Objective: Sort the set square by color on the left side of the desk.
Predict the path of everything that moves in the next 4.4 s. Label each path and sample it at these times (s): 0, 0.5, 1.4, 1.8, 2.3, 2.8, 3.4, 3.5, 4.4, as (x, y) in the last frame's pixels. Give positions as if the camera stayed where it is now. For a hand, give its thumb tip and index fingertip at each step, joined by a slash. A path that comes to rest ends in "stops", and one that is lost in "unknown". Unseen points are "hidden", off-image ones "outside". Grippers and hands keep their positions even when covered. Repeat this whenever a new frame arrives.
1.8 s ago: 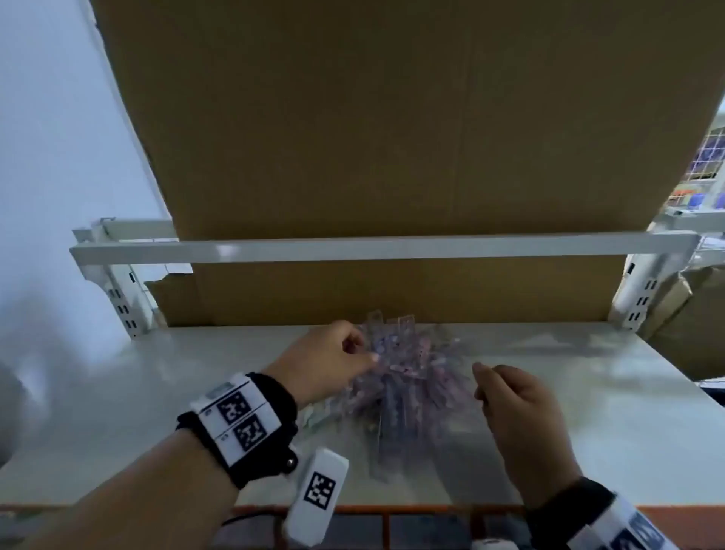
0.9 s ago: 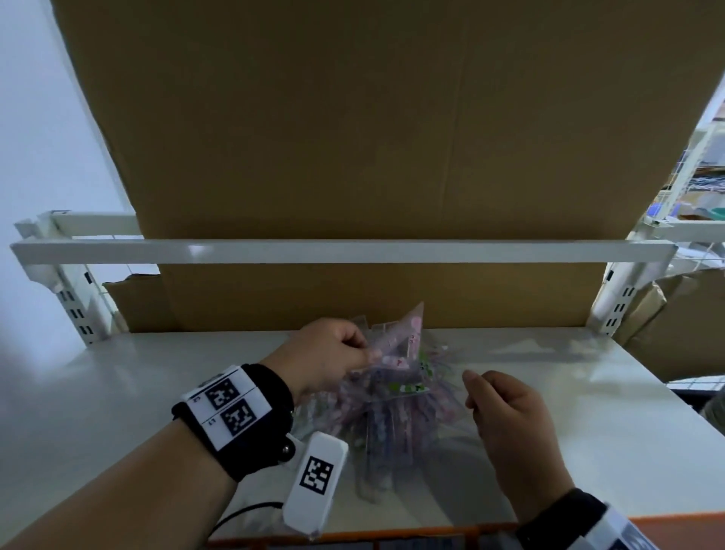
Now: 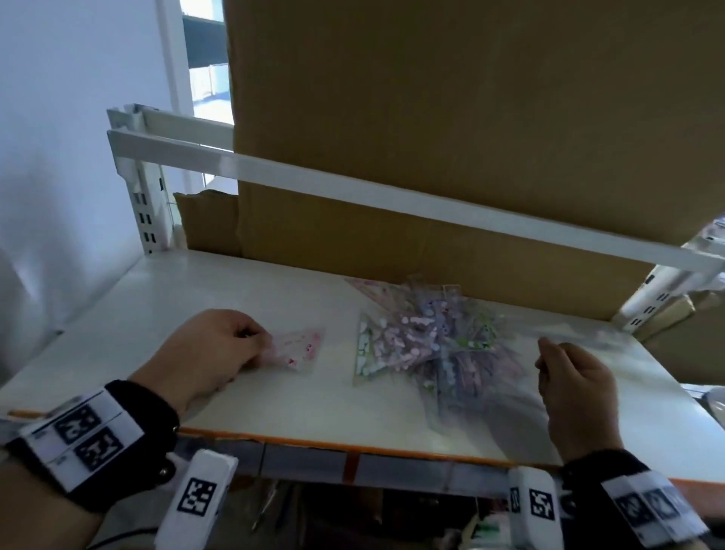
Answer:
small pink set square: (294, 349) (298, 345) (292, 340) (298, 296) (281, 279) hidden hidden hidden hidden
small green-patterned set square: (476, 335) (476, 335) (489, 295) (333, 302) (335, 277) (272, 314) (314, 367) (314, 366) (300, 347)
clear set square with white and green pattern: (369, 352) (369, 352) (369, 352) (369, 352) (369, 352) (369, 352) (369, 352) (369, 352) (352, 331)
left hand: (269, 330)/(266, 341) (265, 329)/(263, 323) (262, 329)/(263, 337) (266, 310)/(268, 317) (271, 317)/(274, 304) (286, 341)/(295, 334) (295, 357)/(301, 364) (294, 359)/(302, 367) (276, 343)/(268, 350)
right hand: (546, 342)/(541, 371) (488, 352)/(473, 315) (459, 280)/(495, 290) (353, 290)/(344, 294) (349, 292)/(357, 292) (286, 328)/(281, 343) (327, 379)/(331, 379) (326, 376)/(331, 375) (338, 345)/(368, 333)

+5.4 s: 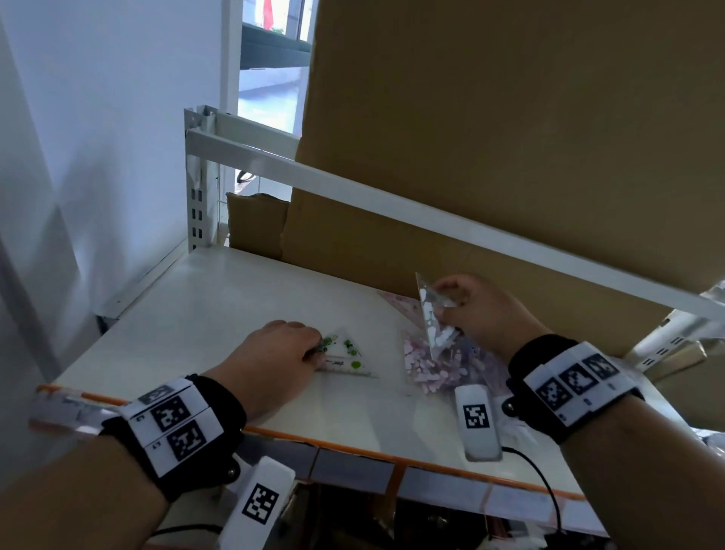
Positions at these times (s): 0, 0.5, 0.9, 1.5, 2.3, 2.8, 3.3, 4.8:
clear set square with white and green pattern: (434, 320) (466, 335) hidden hidden hidden hidden hidden hidden
small pink-and-white set square: (431, 365) (431, 365) (413, 355) (422, 339) (367, 362) (347, 360) hidden hidden
small lilac-and-white set square: hidden hidden hidden (426, 373) (416, 371) (409, 369) (351, 366) (351, 363)
left hand: (326, 347)/(313, 358) (326, 349)/(311, 358) (326, 350)/(311, 358) (327, 349)/(313, 356) (317, 352)/(313, 368) (333, 352)/(319, 365) (336, 367)/(329, 362) (335, 363)/(323, 363)
right hand: (434, 308)/(430, 290) (481, 337)/(475, 318) (408, 372)/(415, 350) (433, 328)/(440, 347) (384, 350)/(384, 360) (426, 335)/(414, 335) (372, 378)/(384, 397) (495, 331)/(478, 335)

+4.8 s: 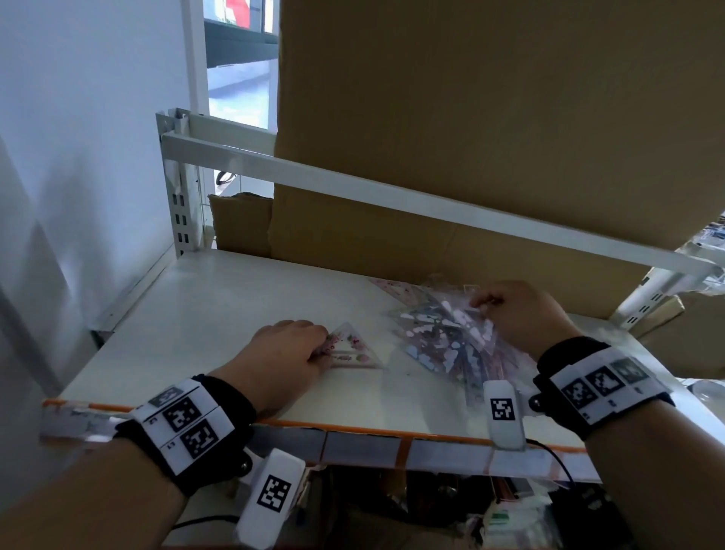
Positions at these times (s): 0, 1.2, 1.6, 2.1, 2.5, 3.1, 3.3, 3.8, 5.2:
small bluish set square: hidden (426, 307) (391, 327) (353, 359) (347, 345) (345, 352) (345, 350) (346, 351) hidden
pink patterned set square: hidden hidden hidden hidden hidden (408, 335) (405, 340) (424, 313) (351, 351)
left hand: (334, 351)/(322, 352) (331, 352)/(317, 356) (331, 354)/(319, 351) (344, 371)/(329, 361) (327, 352)/(336, 347) (336, 348)/(327, 348) (338, 348)/(324, 350) (336, 347)/(323, 350) (344, 359)/(348, 342)
right hand: (485, 305)/(469, 310) (431, 306)/(433, 295) (408, 331)/(410, 317) (366, 354)/(374, 352) (356, 352)/(364, 358) (420, 356)/(427, 352) (414, 354)/(424, 350) (438, 328)/(456, 344) (365, 376)/(360, 325)

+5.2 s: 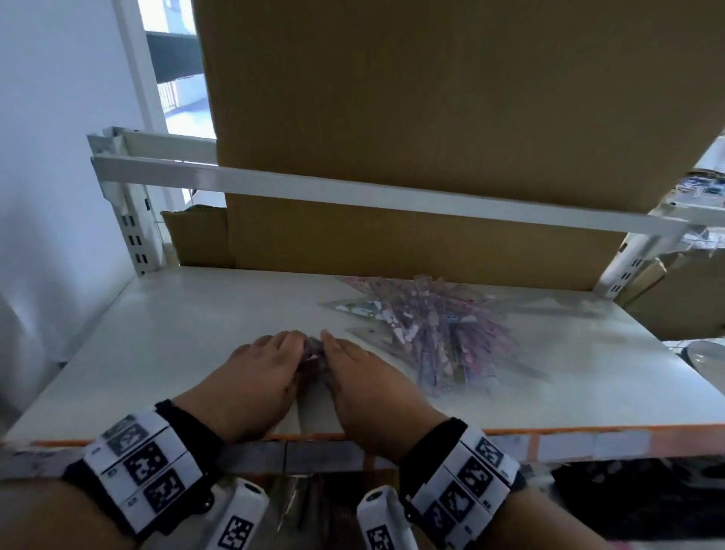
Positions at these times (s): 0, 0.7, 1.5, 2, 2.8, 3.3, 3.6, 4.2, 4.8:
pink patterned set square: (314, 355) (388, 363) (395, 363) (422, 371) stops
bunch of clear plastic rulers: (444, 335) (457, 334) (473, 328) (508, 315) (566, 332) stops
long blue-patterned set square: hidden hidden hidden (468, 350) (452, 345) (447, 337) (437, 337) stops
long green-patterned set square: hidden hidden hidden hidden hidden (484, 349) (484, 349) (488, 354) (453, 310)
left hand: (306, 364)/(312, 346) (380, 366)/(369, 369) (378, 369)/(368, 371) (419, 373)/(394, 377) (411, 372)/(394, 375) stops
right hand: (330, 379)/(323, 328) (475, 319)/(466, 299) (468, 344)/(450, 319) (518, 332)/(496, 307) (464, 365)/(435, 330) (434, 318)/(437, 309) (445, 322)/(442, 316) (472, 342)/(466, 335) (448, 288)/(448, 283)

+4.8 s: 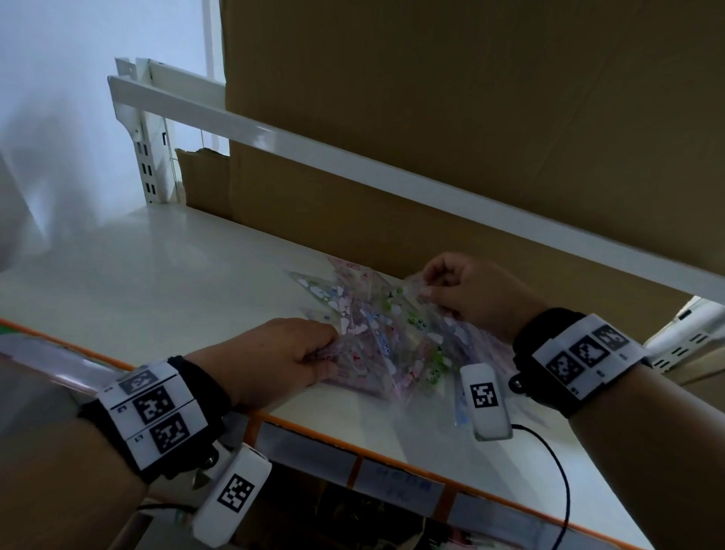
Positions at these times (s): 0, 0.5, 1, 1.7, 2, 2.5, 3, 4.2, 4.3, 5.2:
bunch of clear plastic rulers: (481, 352) (481, 352) (481, 352) (481, 352) (481, 352) (481, 352) (481, 352) (481, 344) (474, 341) (481, 336)
long green-patterned set square: (408, 314) (376, 342) stops
long white-patterned set square: hidden hidden hidden (453, 336) (465, 320) (411, 314) (379, 306) stops
right hand: (419, 292)/(420, 286) (412, 308)/(409, 299) (445, 351)/(474, 359) (456, 324)/(457, 336) (474, 308)/(477, 273) (449, 308)/(443, 280) (487, 400)/(479, 371) (487, 350)/(484, 313) (465, 341)/(481, 300) (503, 342)/(506, 334)

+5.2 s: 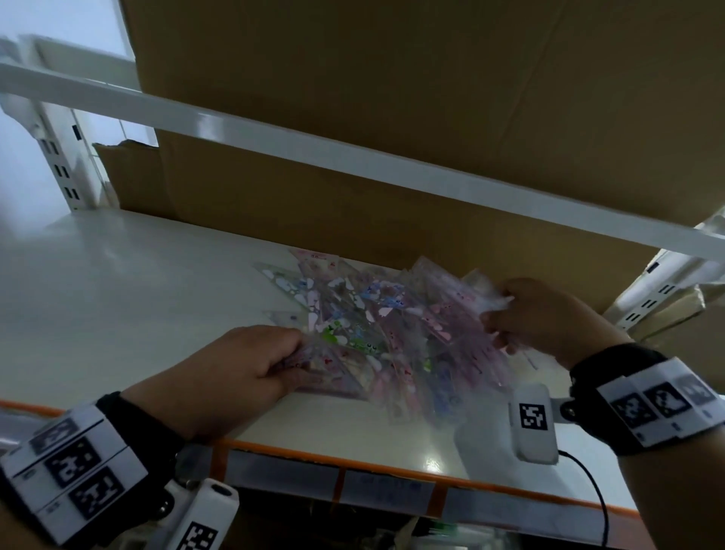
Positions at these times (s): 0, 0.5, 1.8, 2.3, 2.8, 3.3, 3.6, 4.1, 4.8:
pink patterned set square: (326, 373) (326, 372) (325, 372) (322, 374) (332, 369) (340, 391) (375, 408) (405, 420) (413, 407)
pink set square with white spots: hidden hidden hidden (398, 287) (422, 261) (365, 396) (379, 405) (405, 418) (416, 405)
left hand: (312, 372)/(281, 373) (310, 373)/(280, 373) (310, 369)/(287, 370) (310, 370)/(280, 369) (311, 371)/(280, 372) (331, 396)/(300, 394) (370, 416)/(342, 410) (391, 434)/(385, 390) (411, 286)/(364, 298)
right hand: (481, 319)/(484, 310) (398, 299)/(407, 280) (419, 279)/(446, 288) (399, 293)/(411, 289) (437, 256)/(429, 217) (381, 401)/(403, 404) (385, 400)/(405, 397) (409, 444)/(413, 424) (437, 454)/(437, 423)

